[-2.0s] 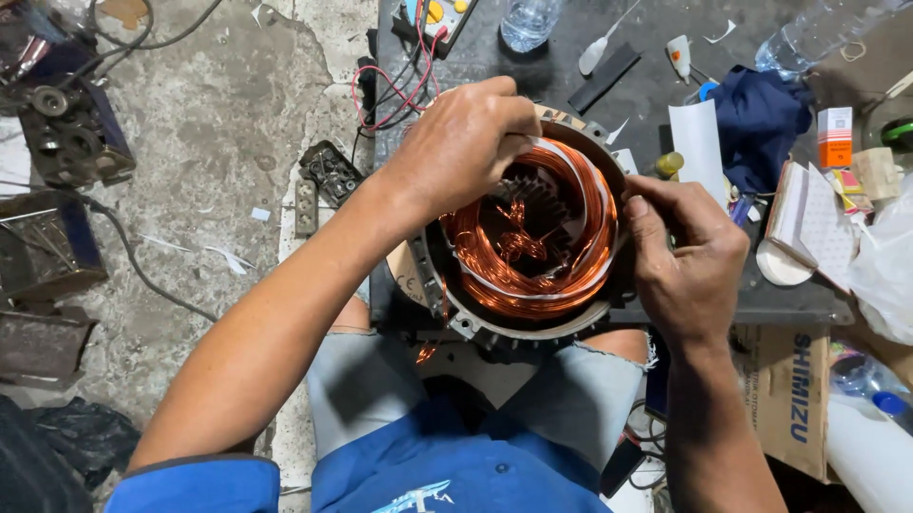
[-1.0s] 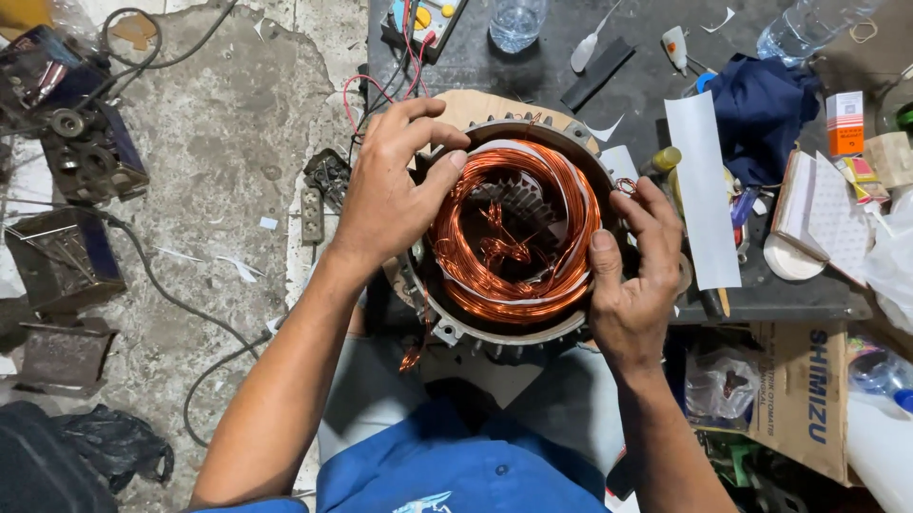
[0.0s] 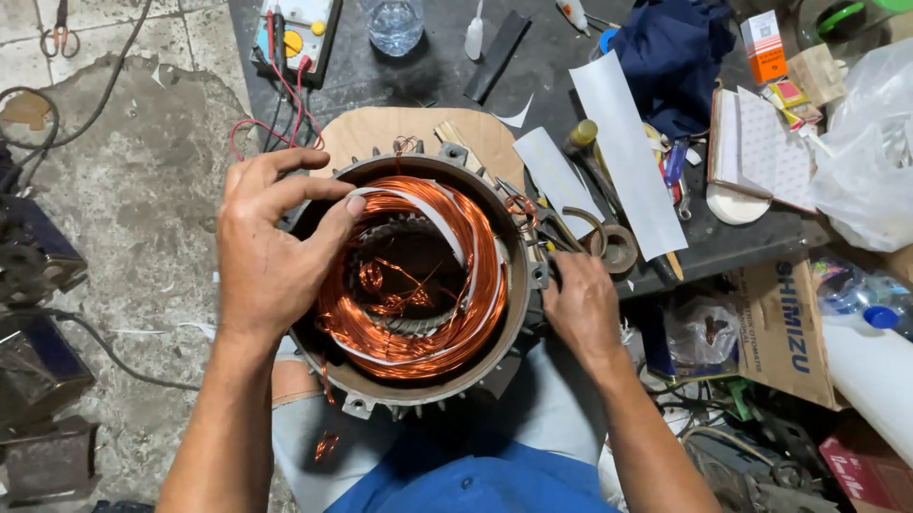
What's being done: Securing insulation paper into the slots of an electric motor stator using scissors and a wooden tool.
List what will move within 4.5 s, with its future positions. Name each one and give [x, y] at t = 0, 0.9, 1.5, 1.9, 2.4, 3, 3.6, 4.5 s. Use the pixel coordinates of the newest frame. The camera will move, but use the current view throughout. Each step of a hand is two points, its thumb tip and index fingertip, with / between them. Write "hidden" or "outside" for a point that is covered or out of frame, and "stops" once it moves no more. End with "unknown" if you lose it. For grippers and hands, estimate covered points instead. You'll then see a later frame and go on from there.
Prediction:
motor stator with copper windings: [409, 278] [411, 277] [399, 285] [388, 290] [376, 295] stops
pointed wooden stick: [673, 264] [653, 214] [634, 177] [647, 193] [683, 228] [517, 339] [427, 260] [430, 263]
curved white insulation paper piece: [437, 222] [437, 221] [409, 213] [404, 214] [403, 237] [392, 222] stops
long white insulation paper strip: [628, 154] [628, 154] [598, 155] [449, 236] stops
left hand: [358, 196]/[350, 195] [357, 196]/[353, 192] [345, 204]/[341, 203] [339, 206]/[340, 208] [313, 218]/[313, 221] [325, 235]/[351, 208] stops
right hand: [551, 276]/[551, 251] [656, 241]/[655, 213] [670, 243]/[678, 205] [673, 269]/[686, 255] [680, 249]/[701, 227] [398, 254]/[392, 249] [347, 221]/[353, 215] [360, 192]/[429, 254]

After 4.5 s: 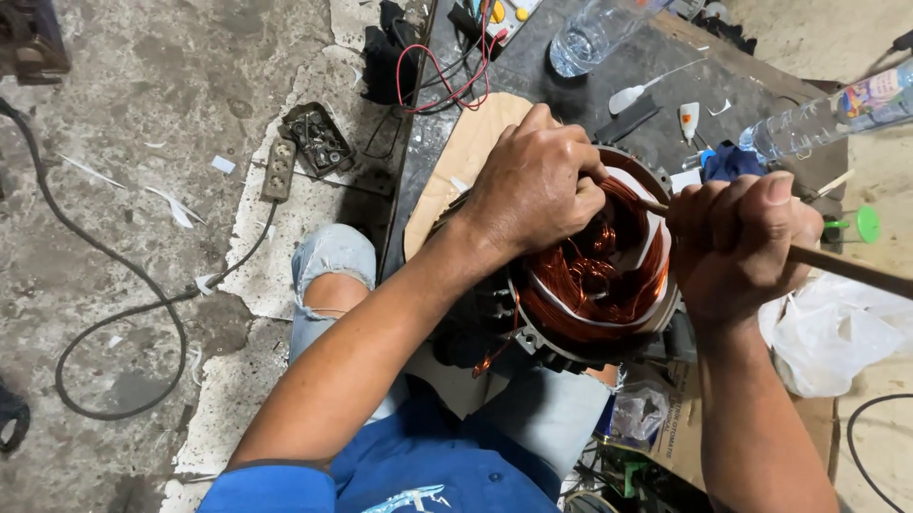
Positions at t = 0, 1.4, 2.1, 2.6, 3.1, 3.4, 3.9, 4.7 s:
motor stator with copper windings: [588, 254] [591, 252] [590, 256] [607, 262] [585, 262] stops
pointed wooden stick: [778, 249] [745, 267] [798, 275] [810, 236] [614, 229] [617, 220] [632, 196] [613, 233]
curved white insulation paper piece: [645, 207] [654, 210] [653, 213] [652, 238] [639, 200] [634, 198] [632, 240] [637, 195]
thin plywood board: [456, 157] [446, 240] [559, 118] [450, 293] stops
left hand: [583, 184]/[596, 178] [602, 163]/[604, 162] [591, 178]/[600, 161] [598, 186]/[601, 164] [621, 174]/[588, 190] [617, 164]/[604, 186] [617, 168]/[599, 172] [603, 166]/[593, 181]
right hand: [771, 178]/[742, 243] [701, 274]/[702, 246] [676, 262]/[683, 245] [763, 225]/[744, 210] [652, 224]/[637, 225] [657, 222]/[639, 228] [635, 217]/[644, 224] [646, 223]/[645, 220]

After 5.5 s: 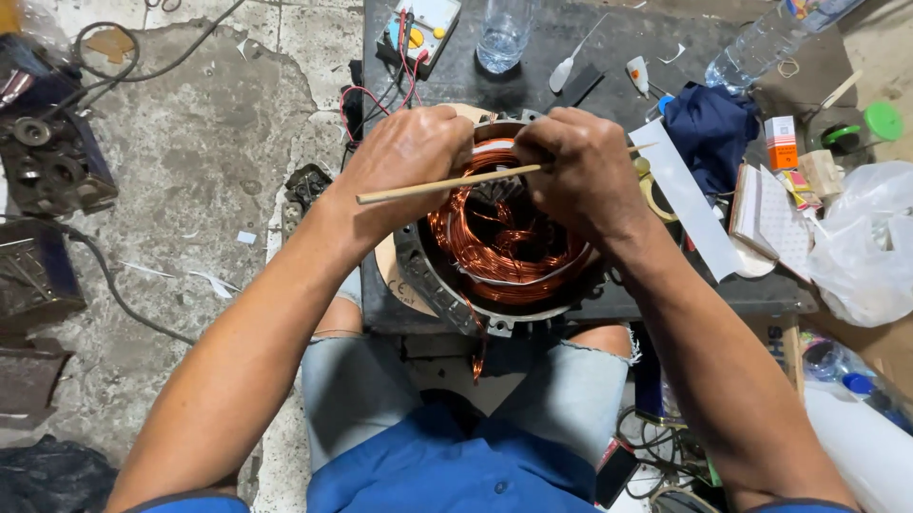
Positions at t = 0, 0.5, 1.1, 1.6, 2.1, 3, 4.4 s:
pointed wooden stick: [499, 174] [509, 185] [527, 194] [529, 200] [525, 202] [796, 219] [608, 195]
curved white insulation paper piece: [495, 147] [498, 148] [502, 151] [526, 156] [526, 153] [664, 203] [598, 186]
left hand: [458, 154]/[450, 164] [460, 148]/[457, 157] [471, 152]/[477, 143] [483, 144]/[486, 156] [500, 144]/[495, 154] [502, 180]/[497, 150] [486, 161]/[506, 137]
right hand: [533, 156]/[525, 155] [548, 161]/[539, 168] [553, 166]/[550, 175] [546, 180]/[546, 177] [521, 167]/[529, 165] [691, 222]/[703, 187] [599, 236]/[599, 233]

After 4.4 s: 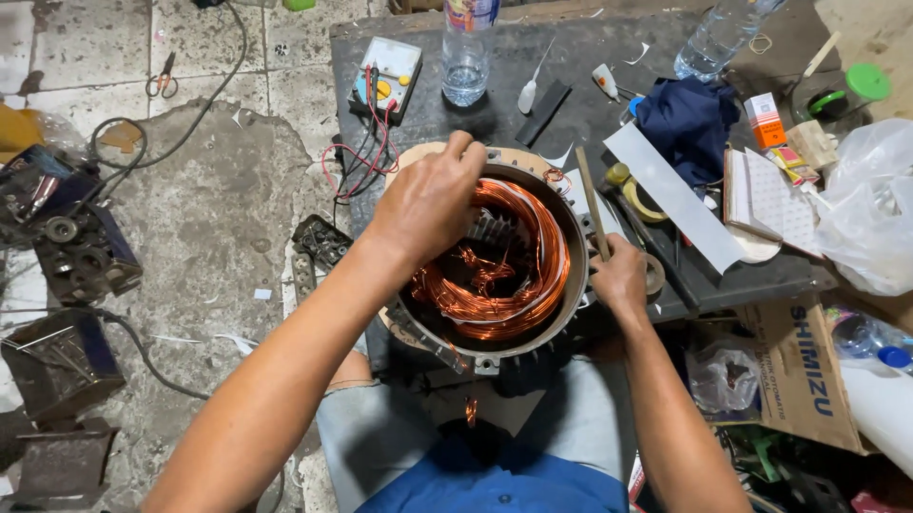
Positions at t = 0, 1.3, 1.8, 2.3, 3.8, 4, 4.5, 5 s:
pointed wooden stick: [593, 207] [689, 170] [563, 171] stops
curved white insulation paper piece: [582, 200] [572, 198] [587, 199] [589, 206] [574, 245] [579, 243] [566, 220] [599, 213]
left hand: [455, 205]/[468, 180] [450, 218]/[446, 195] [448, 217]/[442, 197] [448, 215]/[450, 188] [452, 237]/[453, 181] [449, 239]/[448, 184] [439, 250]/[422, 200] [432, 246]/[421, 202]
right hand: [591, 249]/[591, 246] [653, 196]/[644, 217] [579, 230]/[582, 242] [583, 256]/[586, 248] [586, 255]/[586, 229] [592, 254]/[590, 229] [577, 215]/[565, 198] [638, 191]/[633, 174]

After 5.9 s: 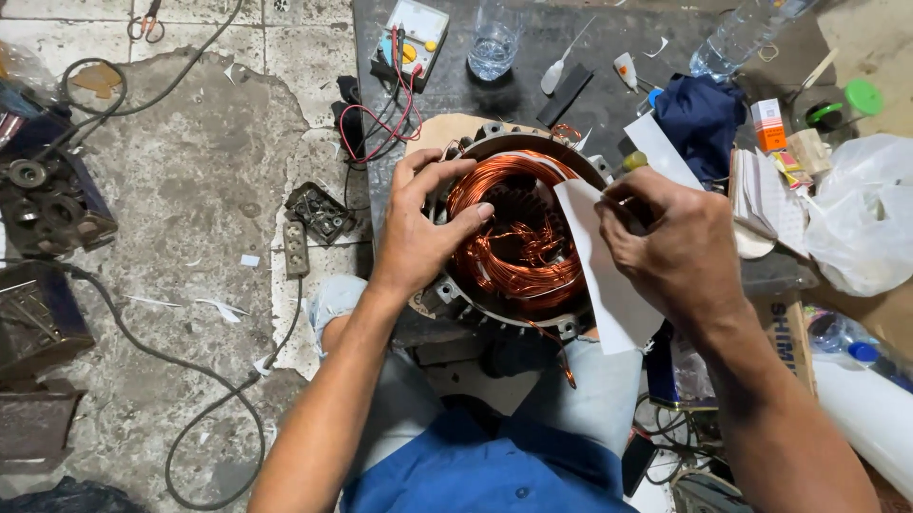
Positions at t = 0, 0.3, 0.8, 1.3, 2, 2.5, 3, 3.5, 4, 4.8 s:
curved white insulation paper piece: [606, 271] [594, 266] [594, 263] [594, 271] [550, 263] [546, 264] [551, 253] [551, 249] [555, 243] [551, 232]
left hand: [485, 209]/[472, 167] [555, 242]/[550, 216] [560, 256]/[544, 250] [536, 256]/[535, 251] [521, 249]/[528, 244] [525, 248]/[528, 242] [525, 255]/[530, 252] [527, 259]/[533, 253] [532, 262]/[538, 255] [510, 170]/[515, 174]
right hand: [598, 209]/[611, 209] [585, 196]/[584, 188] [589, 196]/[587, 189] [585, 209]/[586, 198] [544, 199]/[558, 192] [542, 190]/[557, 178] [548, 194]/[558, 203] [547, 172]/[543, 190] [551, 178]/[555, 193] [558, 178]/[568, 199]

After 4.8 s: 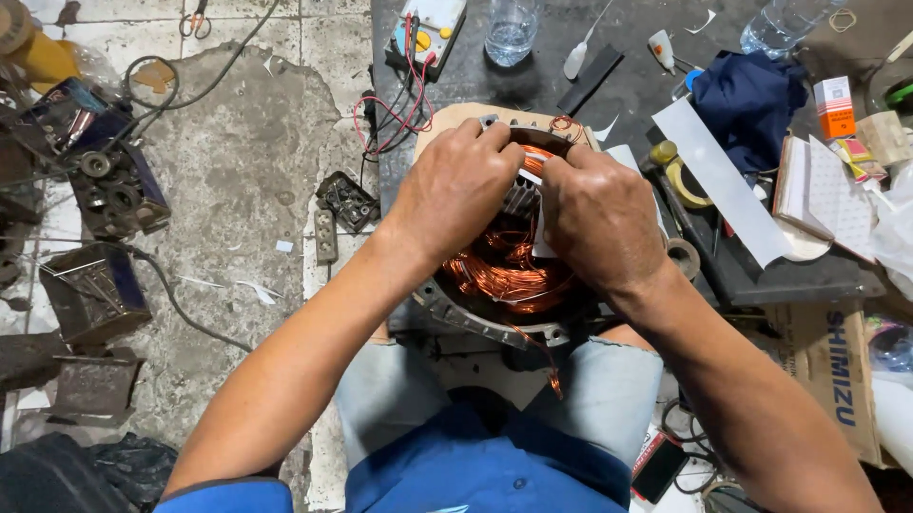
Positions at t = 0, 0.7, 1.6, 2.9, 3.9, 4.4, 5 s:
curved white insulation paper piece: [542, 228] [523, 221] [526, 213] [518, 164] hidden hidden [459, 178]
left hand: [500, 162]/[505, 166] [494, 158]/[486, 163] [484, 165]/[482, 165] [461, 165]/[454, 179] [441, 193]/[444, 197] stops
right hand: [550, 171]/[562, 193] [542, 175]/[554, 193] [542, 180]/[556, 188] [542, 166]/[553, 193] [477, 157]/[488, 177] [483, 160]/[487, 178] [481, 152]/[474, 169]

